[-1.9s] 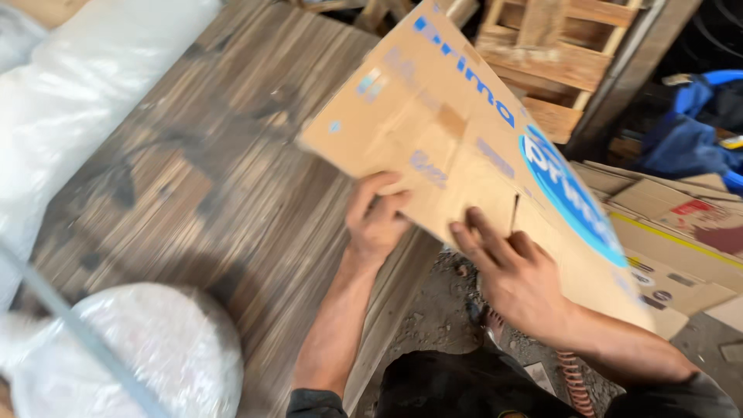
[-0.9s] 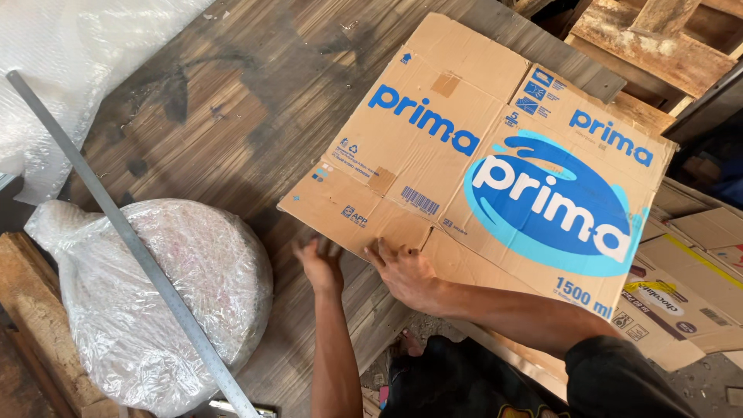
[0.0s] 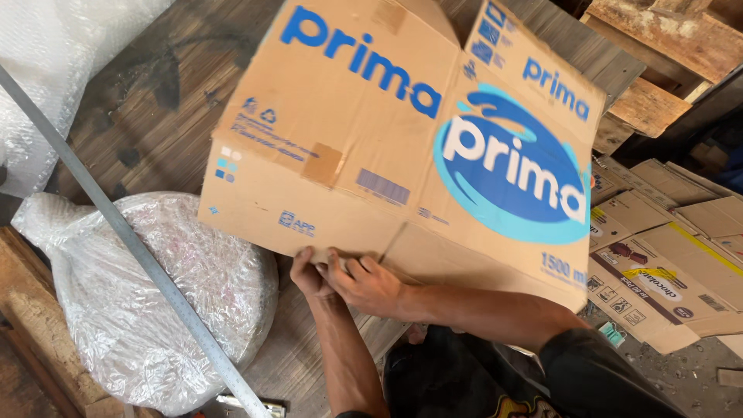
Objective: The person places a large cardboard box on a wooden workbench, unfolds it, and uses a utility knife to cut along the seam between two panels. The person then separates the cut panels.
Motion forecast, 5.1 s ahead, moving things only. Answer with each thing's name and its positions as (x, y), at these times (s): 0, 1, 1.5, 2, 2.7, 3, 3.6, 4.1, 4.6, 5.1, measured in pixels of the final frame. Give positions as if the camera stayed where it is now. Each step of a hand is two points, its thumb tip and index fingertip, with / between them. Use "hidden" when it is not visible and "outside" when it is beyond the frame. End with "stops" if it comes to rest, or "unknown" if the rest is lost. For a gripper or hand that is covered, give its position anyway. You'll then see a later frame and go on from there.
brown Prima cardboard box: (424, 145) (369, 108) (359, 88) (344, 80) (340, 76) (338, 79) (343, 93) (341, 69) (338, 54) (320, 66)
left hand: (314, 249)/(311, 234) (362, 226)/(367, 226) (406, 212)/(370, 183) (385, 194)/(358, 182) (386, 179)/(345, 176) (379, 183)/(351, 185) (363, 202)/(362, 210) (338, 219)/(354, 232) (309, 266)/(329, 270) (295, 300)/(297, 277)
right hand: (339, 280)/(328, 268) (399, 213)/(377, 188) (394, 198)/(377, 186) (388, 187)/(372, 171) (399, 165)/(380, 143) (396, 166)/(385, 153) (415, 168)/(416, 130) (471, 63)/(513, 29) (477, 15)/outside (496, 56)/(479, 23)

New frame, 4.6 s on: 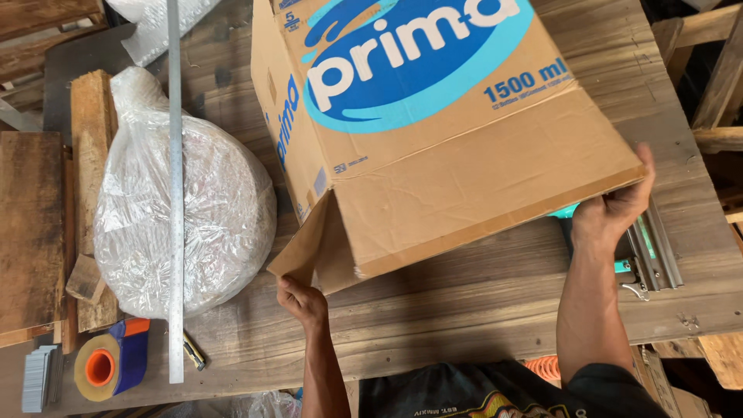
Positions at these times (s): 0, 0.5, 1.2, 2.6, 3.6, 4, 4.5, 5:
brown Prima cardboard box: (424, 122) (388, 131) (308, 155) (319, 167) (353, 112) (384, 144) (390, 138) (384, 139)
left hand: (281, 282)/(297, 293) (247, 306)/(265, 284) (343, 282)/(313, 238) (242, 294)/(216, 267) (280, 275)/(257, 263) (319, 283)/(310, 274) (344, 271)/(330, 239) (408, 260)/(400, 238)
right hand: (590, 172)/(639, 148) (553, 254)/(564, 207) (416, 267)/(412, 264) (487, 281)/(512, 212) (408, 228)/(377, 209) (389, 271)/(372, 258) (413, 259)/(396, 232) (476, 218)/(455, 185)

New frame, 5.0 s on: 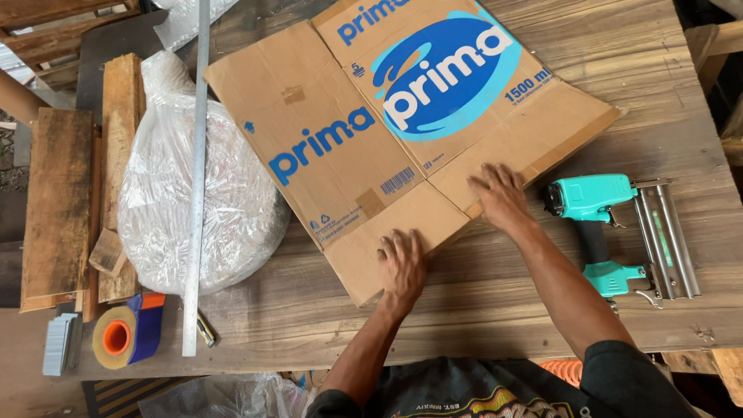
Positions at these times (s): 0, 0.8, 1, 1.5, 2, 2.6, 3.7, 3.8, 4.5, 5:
brown Prima cardboard box: (401, 134) (383, 129) (399, 117) (399, 117) (399, 117) (399, 117) (450, 142) (450, 146) (442, 167) (441, 173)
teal pneumatic nail gun: (612, 236) (625, 226) (619, 223) (681, 259) (738, 277) (723, 290) stops
left hand: (418, 253)/(410, 231) (514, 254)/(502, 220) (580, 265)/(568, 232) (638, 302)/(624, 270) (685, 305)/(674, 275) (577, 254)/(576, 214) (427, 232)/(388, 211) (434, 232)/(398, 207) (440, 248)/(402, 214) (416, 268)/(385, 241)
right hand: (488, 216)/(469, 181) (561, 249)/(594, 222) (583, 261)/(601, 234) (619, 294)/(649, 272) (664, 293)/(702, 283) (594, 250)/(645, 233) (473, 223)/(488, 194) (468, 232)/(486, 201) (449, 258)/(466, 227) (432, 281)/(454, 245)

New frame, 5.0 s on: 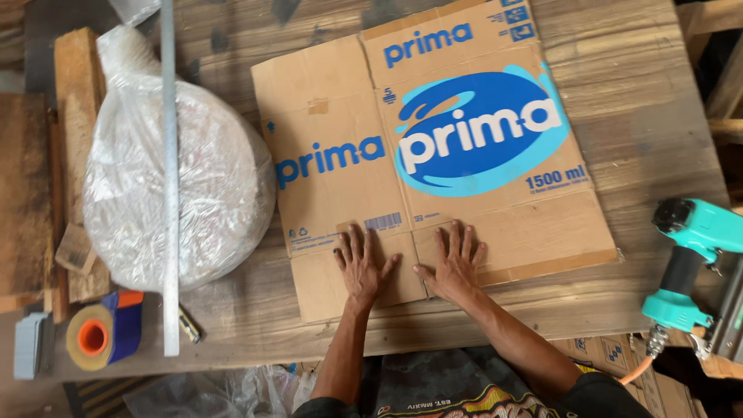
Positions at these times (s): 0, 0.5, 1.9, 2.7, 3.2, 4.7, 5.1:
brown Prima cardboard box: (424, 157) (439, 149) (439, 149) (439, 149) (439, 149) (450, 167) (459, 163)
yellow and black utility knife: (189, 324) (189, 324) (156, 380) (322, 293) (397, 277) (475, 189) (432, 146)
left hand: (400, 256)/(368, 229) (344, 289)/(333, 277) (151, 377)/(154, 367) (328, 287)/(330, 282) (398, 277)/(400, 277) (436, 241)/(398, 219) (410, 190)/(389, 128)
right hand: (416, 269)/(438, 231) (338, 297)/(329, 276) (191, 366)/(187, 368) (338, 312)/(330, 320) (401, 295)/(396, 309) (475, 214)/(479, 184) (437, 168)/(429, 139)

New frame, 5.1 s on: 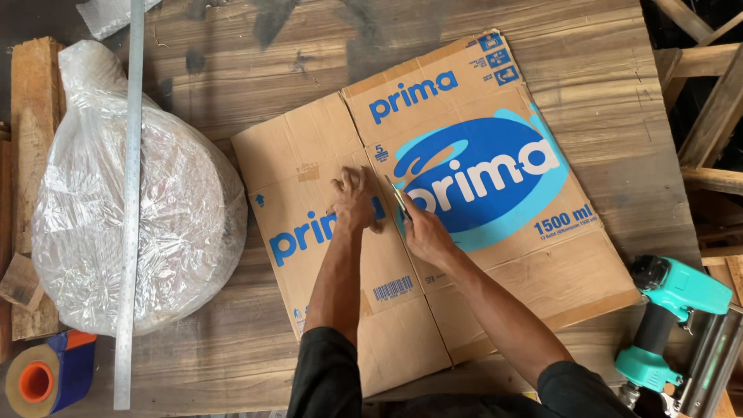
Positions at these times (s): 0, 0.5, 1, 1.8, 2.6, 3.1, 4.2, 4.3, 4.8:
yellow and black utility knife: (401, 201) (376, 163) (374, 160) (375, 159) (376, 165) (375, 166) (391, 215) (393, 216) (393, 223)
left hand: (381, 234)/(362, 168) (374, 231)/(362, 170) (370, 225)/(366, 162) (364, 216)/(364, 162) (362, 190)/(361, 155) (358, 199)/(361, 155) (372, 230)/(365, 174) (379, 229)/(376, 200) (396, 277)/(378, 214)
right hand: (406, 221)/(399, 190) (384, 188)/(379, 162) (383, 187)/(374, 164) (387, 193)/(376, 167) (387, 207)/(377, 172) (389, 200)/(377, 174) (404, 246)/(393, 224) (405, 245)/(394, 222) (400, 260)/(391, 233)

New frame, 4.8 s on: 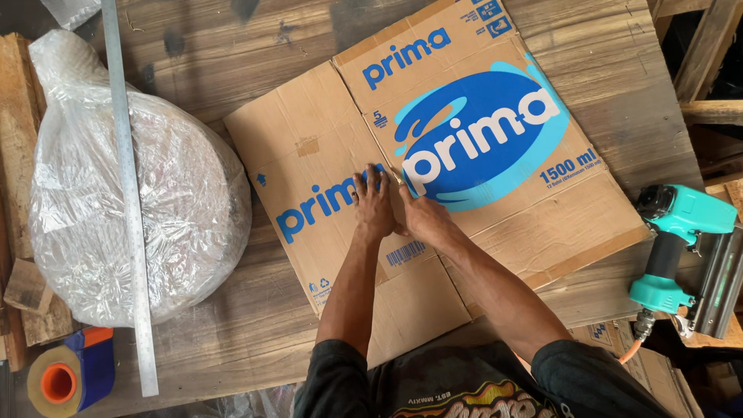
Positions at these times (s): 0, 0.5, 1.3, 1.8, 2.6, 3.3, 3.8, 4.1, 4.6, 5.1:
brown Prima cardboard box: (430, 174) (430, 174) (430, 174) (430, 174) (430, 174) (430, 174) (430, 174) (414, 185) (407, 195) (415, 194)
yellow and black utility knife: (399, 181) (411, 200) (407, 189) (412, 203) (430, 236) (446, 268) (453, 274) (465, 258) (446, 278) (397, 191)
left hand: (407, 235)/(383, 174) (401, 229)/(383, 173) (393, 217)/(384, 176) (391, 218)/(386, 175) (385, 212)/(385, 174) (417, 240)/(381, 173) (416, 247)/(381, 186) (441, 276)/(394, 223) (413, 297)/(375, 235) (375, 236)/(366, 215)
right hand: (411, 217)/(398, 192) (428, 232)/(414, 206) (420, 226)/(407, 193) (425, 230)/(414, 205) (449, 266)/(433, 245) (465, 303)/(448, 271) (471, 313)/(460, 280) (466, 279)/(467, 255) (450, 301)/(449, 268) (405, 221)/(397, 184)

